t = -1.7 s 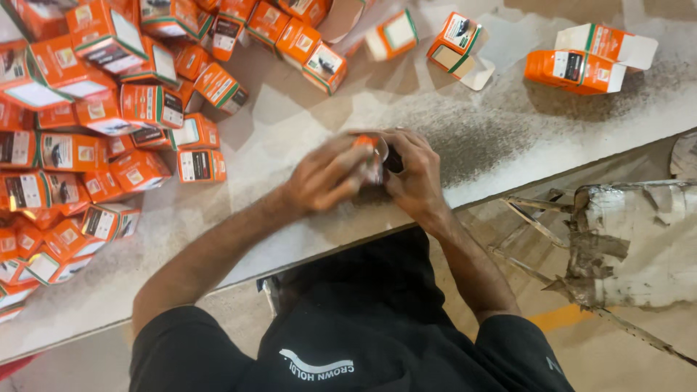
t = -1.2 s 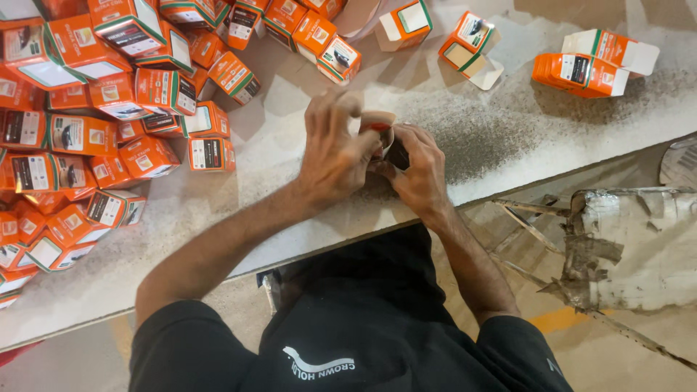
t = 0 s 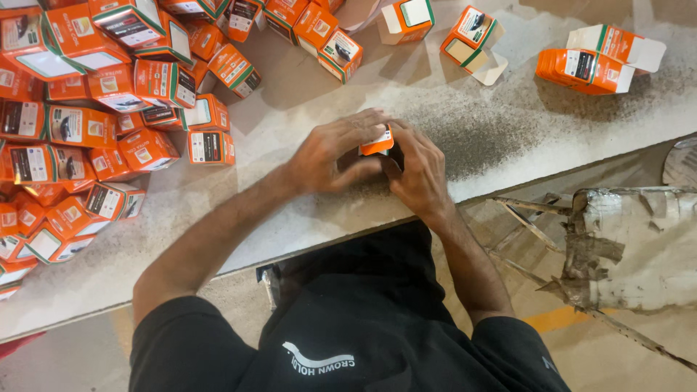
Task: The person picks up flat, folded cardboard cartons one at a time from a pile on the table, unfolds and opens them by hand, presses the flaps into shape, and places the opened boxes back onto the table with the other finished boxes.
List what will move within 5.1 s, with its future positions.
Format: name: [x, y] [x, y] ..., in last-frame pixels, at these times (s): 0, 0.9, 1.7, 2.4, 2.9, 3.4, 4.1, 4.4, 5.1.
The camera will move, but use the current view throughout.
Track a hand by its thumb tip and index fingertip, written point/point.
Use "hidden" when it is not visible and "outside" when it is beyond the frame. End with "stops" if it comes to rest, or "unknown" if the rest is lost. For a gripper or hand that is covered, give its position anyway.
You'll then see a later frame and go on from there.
orange carton: [378, 142] [386, 156] hidden hidden hidden hidden hidden hidden hidden
orange carton: [470, 40] [470, 40] [490, 78] [436, 148] [408, 154] [391, 163] [389, 152] [382, 155] [386, 164]
orange plastic pouch: hidden hidden hidden hidden [398, 167] [389, 161] [383, 154] hidden hidden
left hand: [372, 168]/[379, 134] [365, 179]/[362, 167] unknown
right hand: [378, 157]/[392, 128] [378, 168]/[394, 142] [513, 67]/[510, 46] [424, 162]/[451, 124] [406, 175]/[402, 136] [381, 175]/[388, 134] [384, 182]/[414, 142] [391, 178]/[394, 146] [397, 177]/[415, 155]

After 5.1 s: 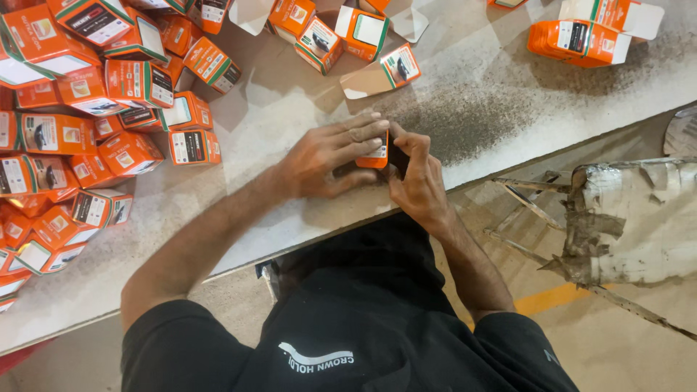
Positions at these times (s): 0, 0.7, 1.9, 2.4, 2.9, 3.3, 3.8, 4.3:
orange carton: [386, 73] [386, 73] [385, 118] [364, 133] [354, 145] [350, 142] [338, 137] [342, 138]
orange plastic pouch: hidden hidden outside [329, 158] [337, 144] hidden hidden hidden
left hand: [366, 168]/[377, 145] [357, 175]/[357, 163] outside [338, 175]/[313, 166] [337, 163]/[342, 148] [333, 146]/[324, 115] [336, 141]/[339, 127] [330, 141]/[335, 123]
right hand: [387, 162]/[403, 138] [371, 161]/[388, 123] [382, 137]/[401, 80] [331, 158]/[340, 100] [339, 163]/[340, 123] [348, 162]/[347, 122] [346, 163]/[339, 130] [346, 160]/[338, 136]

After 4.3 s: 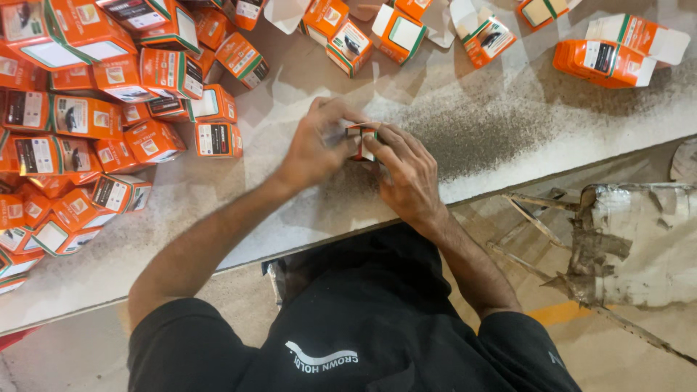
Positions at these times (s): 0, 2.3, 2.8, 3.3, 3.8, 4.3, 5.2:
orange carton: [485, 38] [534, 83] [449, 119] [438, 121] [424, 117] [439, 126] hidden
orange plastic pouch: hidden outside [405, 143] [401, 136] hidden hidden hidden
left hand: [357, 143]/[365, 125] [467, 44]/outside [397, 146]/[409, 123] [398, 123]/[388, 100] [390, 125]/[398, 112] [395, 153]/[407, 132] [267, 34]/outside
right hand: [373, 163]/[369, 138] [427, 139]/[451, 102] [396, 154]/[409, 112] [394, 156]/[424, 120] [404, 148]/[401, 125] [401, 152]/[425, 128] [518, 36]/[583, 3]

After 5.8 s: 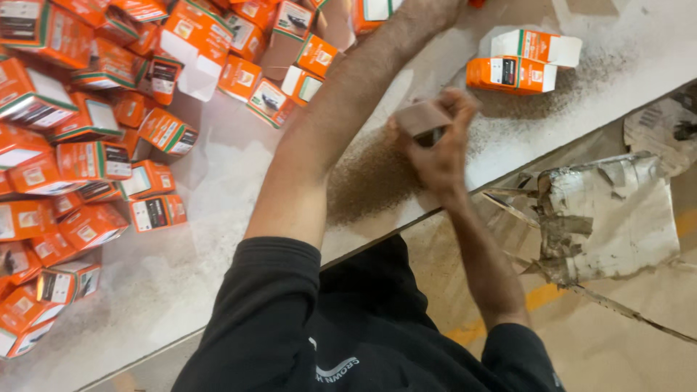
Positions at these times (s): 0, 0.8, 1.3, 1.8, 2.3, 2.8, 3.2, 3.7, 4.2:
orange carton: [425, 122] [339, 194] [329, 190] [318, 188] [321, 186] [337, 189] [331, 190] stops
orange plastic pouch: hidden [322, 211] [320, 195] hidden hidden hidden hidden hidden hidden
right hand: [393, 127]/[445, 91] [331, 209]/[324, 171] [319, 213]/[322, 173] [322, 214]/[318, 190] [318, 214]/[321, 196] [328, 206]/[353, 183] [324, 206]/[344, 183] [325, 206]/[343, 184] [324, 211]/[342, 191]

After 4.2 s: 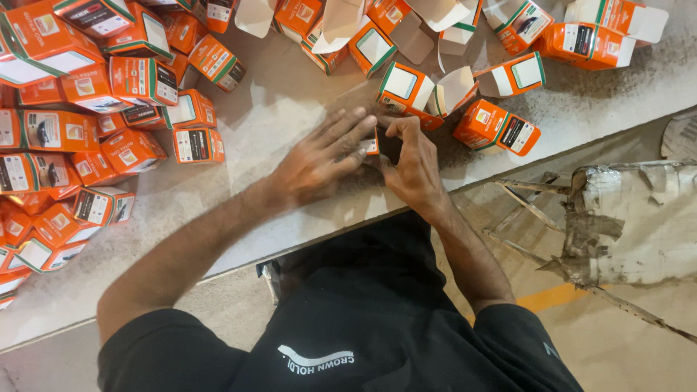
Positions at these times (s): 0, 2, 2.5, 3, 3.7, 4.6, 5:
orange carton: [372, 144] [189, 182] stops
orange carton: hidden hidden hidden hidden [467, 119] [389, 163] [364, 167]
orange plastic pouch: hidden hidden hidden hidden hidden [372, 123] [361, 175]
stack of flat orange cartons: [597, 36] [597, 36] [573, 21] [597, 25] stops
left hand: [353, 158]/[354, 156] [501, 39]/[532, 3] unknown
right hand: [368, 156]/[394, 133] outside outside outside [520, 119]/[497, 68] [389, 185]/[403, 145] [363, 184]/[354, 148]

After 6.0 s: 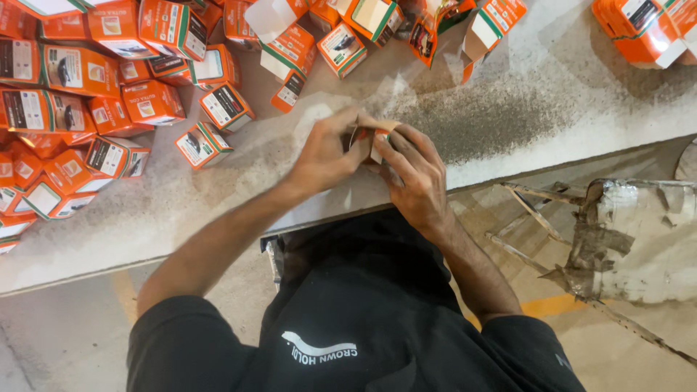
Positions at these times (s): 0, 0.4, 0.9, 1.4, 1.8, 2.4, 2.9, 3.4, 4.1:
orange carton: [372, 142] [373, 144] [375, 147] [384, 156] [373, 153] hidden hidden hidden hidden
orange carton: [492, 25] [492, 25] [492, 25] [492, 25] [492, 25] [492, 25] [445, 94] [401, 118] [406, 128]
orange plastic pouch: [430, 26] [430, 26] [430, 26] [430, 26] [430, 26] [430, 26] [431, 41] [362, 66] [346, 63]
left hand: [372, 137]/[377, 129] [370, 138]/[376, 129] [369, 167]/[373, 151] [351, 185]/[361, 167] [355, 175]/[355, 166] [249, 72]/[229, 33] [428, 53]/[430, 31] [383, 74]/[363, 51] [368, 80]/[340, 44]
right hand: [382, 167]/[380, 137] [381, 163]/[378, 143] [376, 163]/[398, 146] [383, 166]/[396, 143] [379, 162]/[378, 160] [482, 22]/[506, 9] [471, 112]/[482, 62] [405, 126]/[435, 93] [383, 153]/[408, 87]

